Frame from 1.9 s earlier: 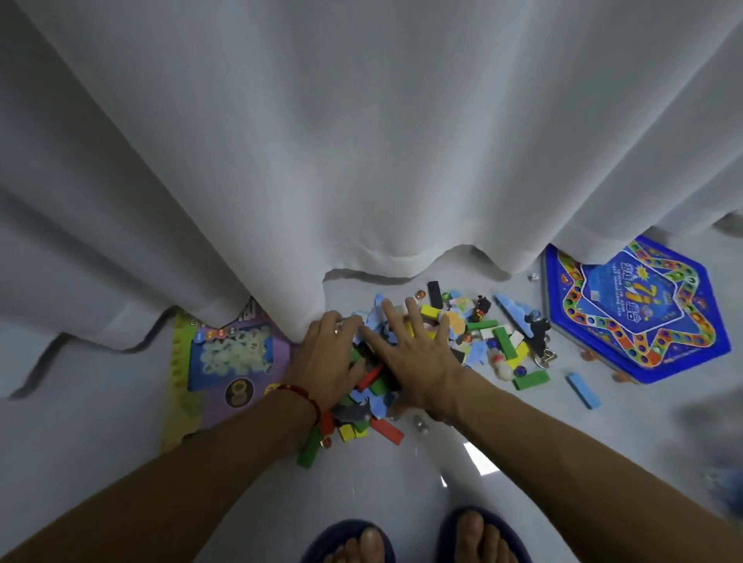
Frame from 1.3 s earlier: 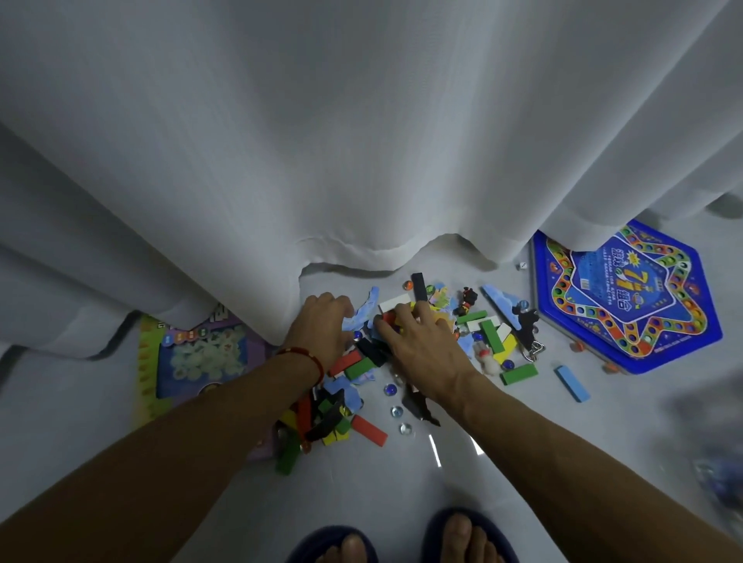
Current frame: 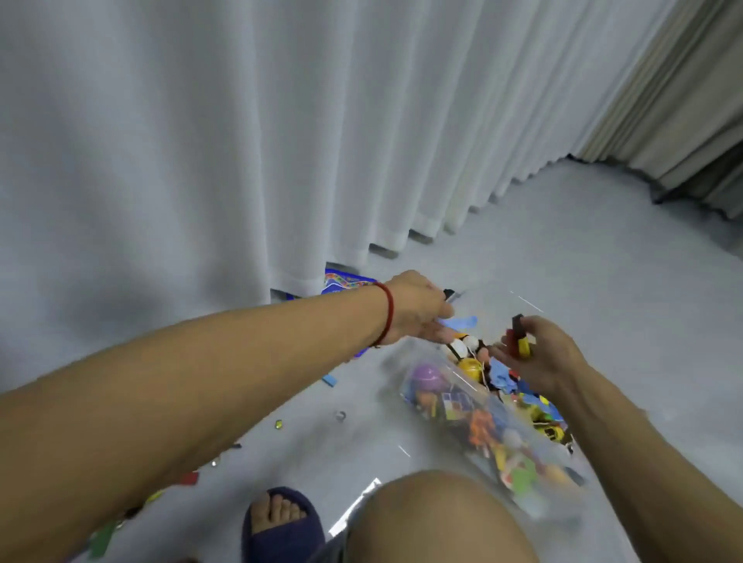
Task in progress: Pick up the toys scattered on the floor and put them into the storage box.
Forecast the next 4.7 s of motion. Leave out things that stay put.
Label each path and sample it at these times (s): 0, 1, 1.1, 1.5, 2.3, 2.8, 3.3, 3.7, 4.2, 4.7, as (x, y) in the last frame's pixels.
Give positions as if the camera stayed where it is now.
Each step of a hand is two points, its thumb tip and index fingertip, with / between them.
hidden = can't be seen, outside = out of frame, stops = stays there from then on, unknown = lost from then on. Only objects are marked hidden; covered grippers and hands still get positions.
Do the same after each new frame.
handful of dark pieces with a white ball: hidden hidden hidden hidden (221, 375) (269, 353) (514, 342) hidden hidden hidden
handful of yellow, green and white toy pieces: (271, 368) (271, 368) (271, 368) (263, 361) (269, 357) (324, 339) (570, 361) hidden hidden hidden
left hand: (445, 320)/(445, 312) (187, 419)/(187, 396) (214, 413)/(201, 383) (236, 404)/(234, 361) (223, 379)/(229, 376) (275, 337)/(278, 340) (532, 268)/(502, 265) (395, 326)/(383, 327) (247, 440)/(256, 420) (283, 428)/(289, 417)
right hand: (517, 326)/(511, 329) (262, 380)/(272, 344) (257, 377)/(262, 334) (257, 382)/(258, 347) (262, 366)/(265, 350) (323, 323)/(315, 328) (573, 328)/(565, 341) (503, 341)/(487, 346) (274, 462)/(274, 438) (347, 424)/(340, 410)

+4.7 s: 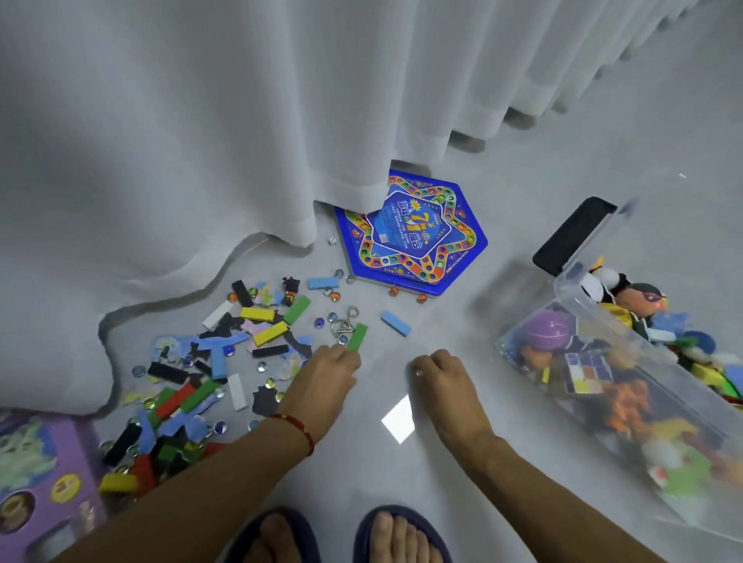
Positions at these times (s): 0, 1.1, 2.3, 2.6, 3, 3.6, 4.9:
light blue block: (395, 323) (404, 347) hidden hidden hidden hidden hidden
left hand: (343, 395)/(351, 383) (346, 361)/(345, 355) (353, 275)/(357, 270) (305, 331)/(314, 316) (345, 334)/(336, 291) (344, 329)/(342, 317) (653, 274)/(589, 260)
right hand: (425, 390)/(416, 373) (408, 353)/(403, 350) (485, 320)/(467, 307) (399, 312)/(396, 288) (397, 324)/(389, 290) (353, 329)/(348, 326) outside

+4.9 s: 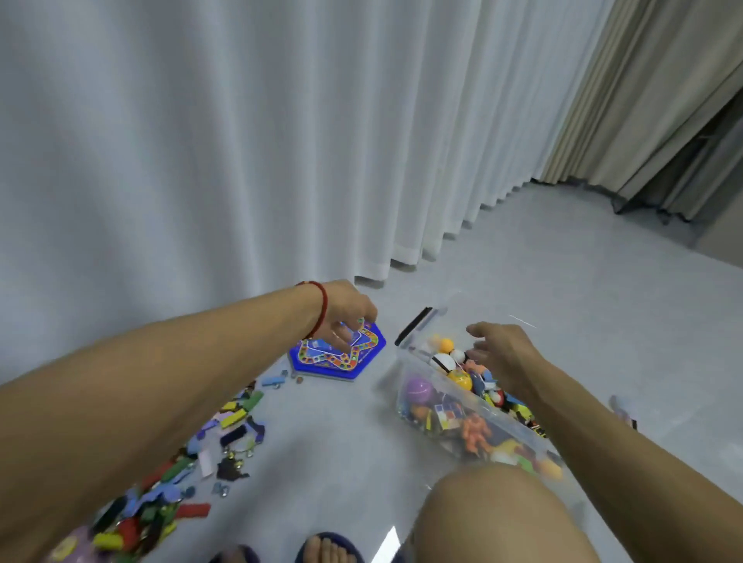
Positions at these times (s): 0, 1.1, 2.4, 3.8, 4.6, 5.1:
handful of colored blocks and puzzle pieces: hidden (148, 525) (202, 426) (508, 399) hidden hidden
dark green block: (116, 551) (116, 551) (116, 551) (116, 551) (116, 551) (128, 531)
left hand: (373, 320)/(366, 321) (146, 555)/(131, 480) (169, 431)/(177, 424) (389, 437)/(403, 421) (181, 485)/(194, 467) (119, 562)/(118, 532)
right hand: (470, 333)/(470, 339) (154, 544)/(140, 480) (222, 421)/(222, 409) (483, 515)/(478, 495) (292, 479)/(282, 456) (252, 501)/(240, 497)

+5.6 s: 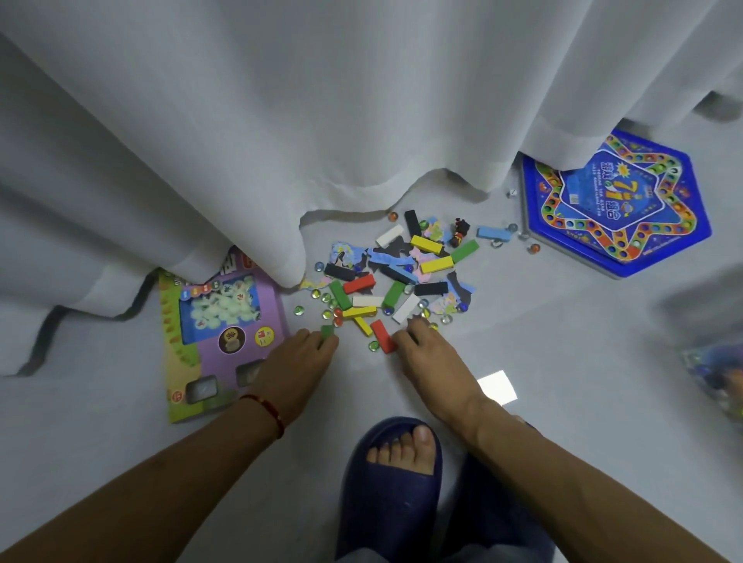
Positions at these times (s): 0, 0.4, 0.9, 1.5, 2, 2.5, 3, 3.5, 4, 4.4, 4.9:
handful of glass marbles: hidden (403, 350) (371, 361) (386, 367) (400, 374) (676, 405) hidden hidden hidden hidden hidden
left hand: (303, 385)/(324, 353) (299, 368)/(295, 347) (305, 435)/(317, 412) (306, 357)/(314, 350) (387, 342)/(394, 332) (494, 338)/(550, 331) (467, 350)/(515, 342) (333, 363)/(329, 344) (344, 341)/(332, 330) (353, 325)/(350, 299) (361, 332)/(356, 317)
right hand: (400, 359)/(389, 338) (401, 336)/(394, 329) (367, 352)/(357, 359) (362, 353)/(359, 344) (404, 341)/(375, 350) (679, 373)/(661, 358) outside (461, 357)/(456, 330) (407, 334)/(410, 316) (431, 357)/(429, 334) (384, 332)/(379, 322)

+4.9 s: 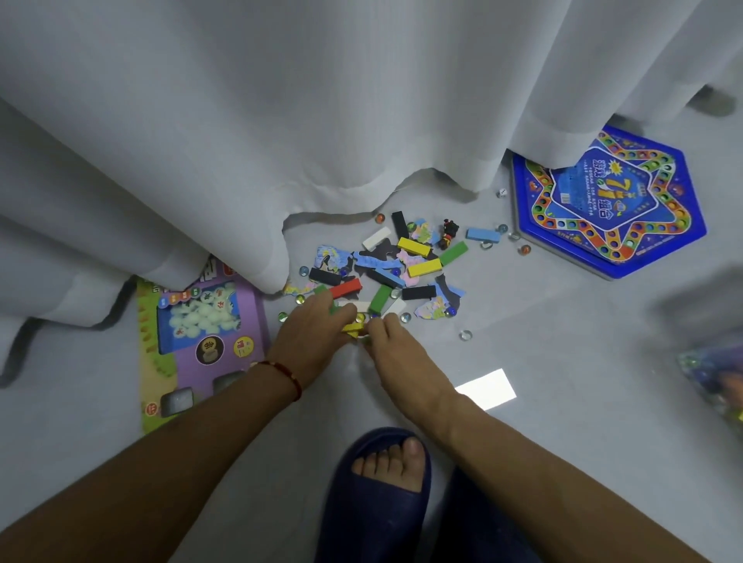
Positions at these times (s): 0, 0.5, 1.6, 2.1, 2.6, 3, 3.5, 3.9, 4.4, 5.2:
pair of yellow blocks: (353, 326) (313, 302) (424, 332) outside hidden hidden hidden hidden hidden hidden
red block: hidden hidden (503, 303) outside hidden hidden hidden hidden hidden hidden
black block: (418, 293) (418, 293) (418, 293) (418, 293) (418, 293) (418, 293) (418, 293) (419, 295) (430, 298) (511, 283)
left hand: (347, 339)/(342, 323) (323, 308)/(312, 301) (426, 335)/(426, 345) outside unknown
right hand: (369, 340)/(364, 329) (367, 361)/(362, 340) (499, 325)/(506, 304) outside outside (698, 257)/(670, 266) (425, 318)/(430, 277) (427, 306)/(423, 288) (438, 301)/(431, 287) (512, 310)/(499, 292)

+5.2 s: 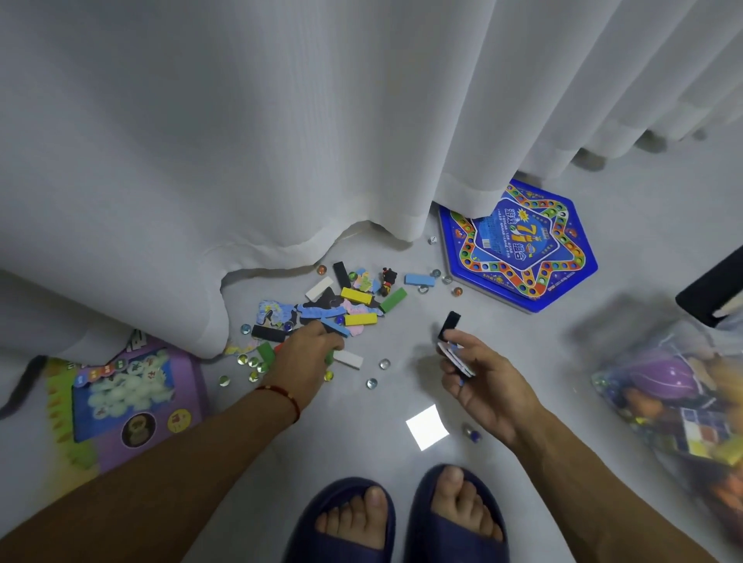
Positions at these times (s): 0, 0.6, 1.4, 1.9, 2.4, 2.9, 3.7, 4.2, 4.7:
black block: (448, 325) (445, 323) (445, 323) (445, 323) (445, 323) (445, 323) (442, 320) (385, 363) (395, 359)
green and white pair of blocks: (341, 358) (387, 357) outside hidden hidden hidden hidden hidden hidden
left hand: (322, 363)/(339, 347) (384, 361)/(387, 349) outside outside (373, 399)/(364, 365) (326, 392)/(342, 376) (314, 394)/(321, 387) (401, 356)/(422, 359) (397, 335)/(412, 346)
right hand: (451, 353)/(437, 337) (513, 438)/(507, 413) outside outside (434, 382)/(427, 349) (367, 384)/(355, 367) (446, 320)/(457, 316) (387, 367)/(386, 356) (458, 290)/(459, 279)

